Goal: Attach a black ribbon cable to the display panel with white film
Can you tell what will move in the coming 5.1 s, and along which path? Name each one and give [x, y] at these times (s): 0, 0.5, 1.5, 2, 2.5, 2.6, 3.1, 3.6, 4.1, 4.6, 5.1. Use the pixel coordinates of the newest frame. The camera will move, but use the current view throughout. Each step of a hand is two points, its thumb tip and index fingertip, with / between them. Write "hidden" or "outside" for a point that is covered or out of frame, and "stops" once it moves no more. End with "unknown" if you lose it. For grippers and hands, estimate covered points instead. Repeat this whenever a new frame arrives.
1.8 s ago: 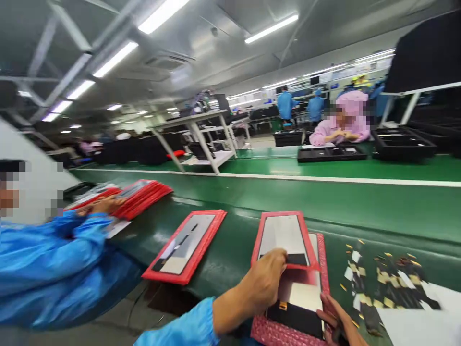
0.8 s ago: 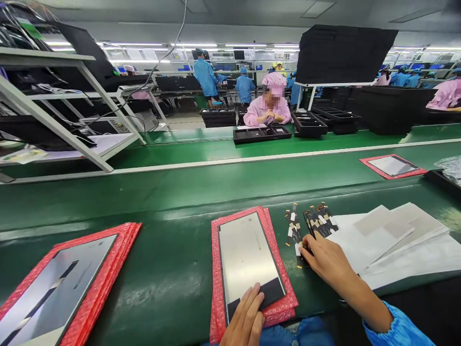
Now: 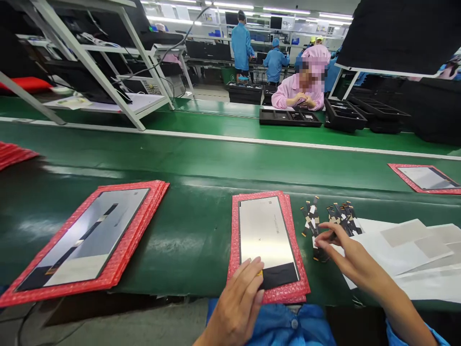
black ribbon cable: hidden hidden [306, 223] [306, 230] [304, 225] [304, 222] [279, 228] [261, 233] [253, 236] stops
black tweezers: hidden [364, 213] [336, 231] [326, 238] [328, 236] [328, 235] [304, 242] [280, 242] [272, 244] stops
left hand: [260, 295]/[267, 279] [231, 261]/[235, 246] [232, 256]/[233, 242] [231, 256]/[234, 240] [231, 256]/[233, 239] [231, 257]/[234, 239] [256, 292]/[262, 271] [255, 288]/[259, 280] [252, 291]/[255, 284] [251, 292]/[254, 274] [251, 294]/[260, 274]
right hand: [323, 244]/[318, 227] [333, 250]/[313, 239] unknown

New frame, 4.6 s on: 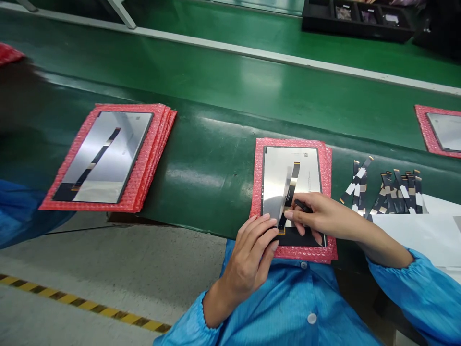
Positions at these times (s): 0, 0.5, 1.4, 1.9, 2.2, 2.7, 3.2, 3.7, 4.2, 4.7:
black ribbon cable: [289, 197] [290, 193] [292, 198] [327, 183] stops
black tweezers: [304, 207] [303, 208] [316, 209] [372, 246] outside outside outside outside outside outside
white backing sheet: [424, 238] [424, 238] [424, 238] [424, 238] [424, 238] [435, 239] [426, 227] [422, 226] [420, 226] [415, 224]
left hand: [274, 245]/[280, 232] [273, 246]/[287, 233] [278, 259]/[282, 236] [273, 255]/[280, 236] unknown
right hand: [286, 219]/[294, 221] [286, 216]/[292, 221] [297, 214]/[300, 215] [369, 253]/[352, 248] outside/[442, 273] outside outside outside outside outside

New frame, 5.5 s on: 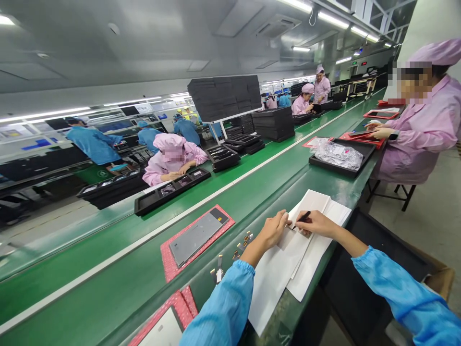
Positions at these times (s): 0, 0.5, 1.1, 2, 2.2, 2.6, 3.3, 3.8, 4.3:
black tweezers: [301, 219] [328, 268] [255, 330] outside outside stops
white film strip: [287, 235] [280, 286] outside outside stops
right hand: [298, 226]/[297, 227] [313, 276]/[310, 274] outside outside outside outside stops

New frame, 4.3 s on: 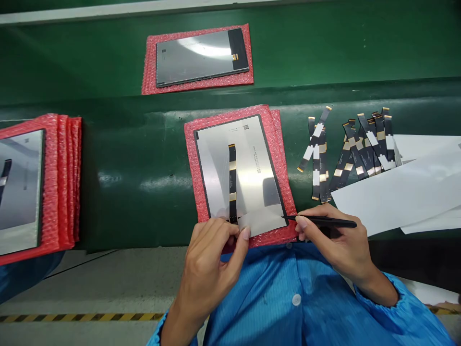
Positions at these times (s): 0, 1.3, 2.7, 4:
black tweezers: [323, 221] [322, 221] [320, 228] [304, 214]
left hand: [249, 234]/[241, 244] [249, 233]/[242, 241] [250, 232]/[242, 241] [259, 246]/[262, 221]
right hand: [300, 221]/[297, 220] [299, 221]/[297, 218] [298, 224]/[290, 204] [287, 226]/[279, 211]

